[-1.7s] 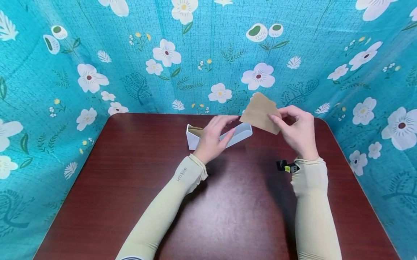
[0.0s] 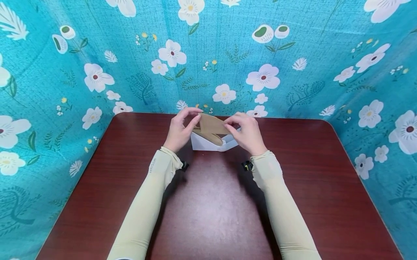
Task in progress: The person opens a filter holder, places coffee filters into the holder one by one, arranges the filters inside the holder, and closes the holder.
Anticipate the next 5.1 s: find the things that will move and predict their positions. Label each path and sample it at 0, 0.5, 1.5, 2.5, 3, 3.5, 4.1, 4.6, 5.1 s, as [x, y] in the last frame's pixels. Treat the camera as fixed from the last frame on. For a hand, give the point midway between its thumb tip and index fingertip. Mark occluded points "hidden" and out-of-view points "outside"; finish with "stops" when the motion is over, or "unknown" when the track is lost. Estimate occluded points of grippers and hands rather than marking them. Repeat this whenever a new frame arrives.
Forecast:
brown paper coffee filter: [212, 126] [208, 131] [208, 134] [208, 133] [207, 133] [206, 132] [206, 132] [208, 133] hidden
left hand: [204, 114] [201, 119] [201, 123] [200, 122] [202, 123] [202, 125] stops
right hand: [227, 125] [222, 128] [218, 131] [217, 127] [216, 133] [215, 135] [215, 134] [222, 129] [246, 122]

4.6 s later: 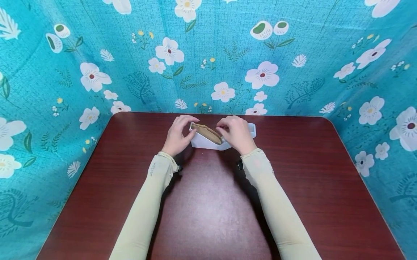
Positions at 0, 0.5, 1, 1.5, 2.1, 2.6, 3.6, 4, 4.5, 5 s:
left hand: [200, 125] [199, 126] [201, 131] [200, 133] stops
right hand: [221, 128] [245, 120] [249, 127] [249, 128] [242, 124] [226, 121] [209, 124] [205, 127] stops

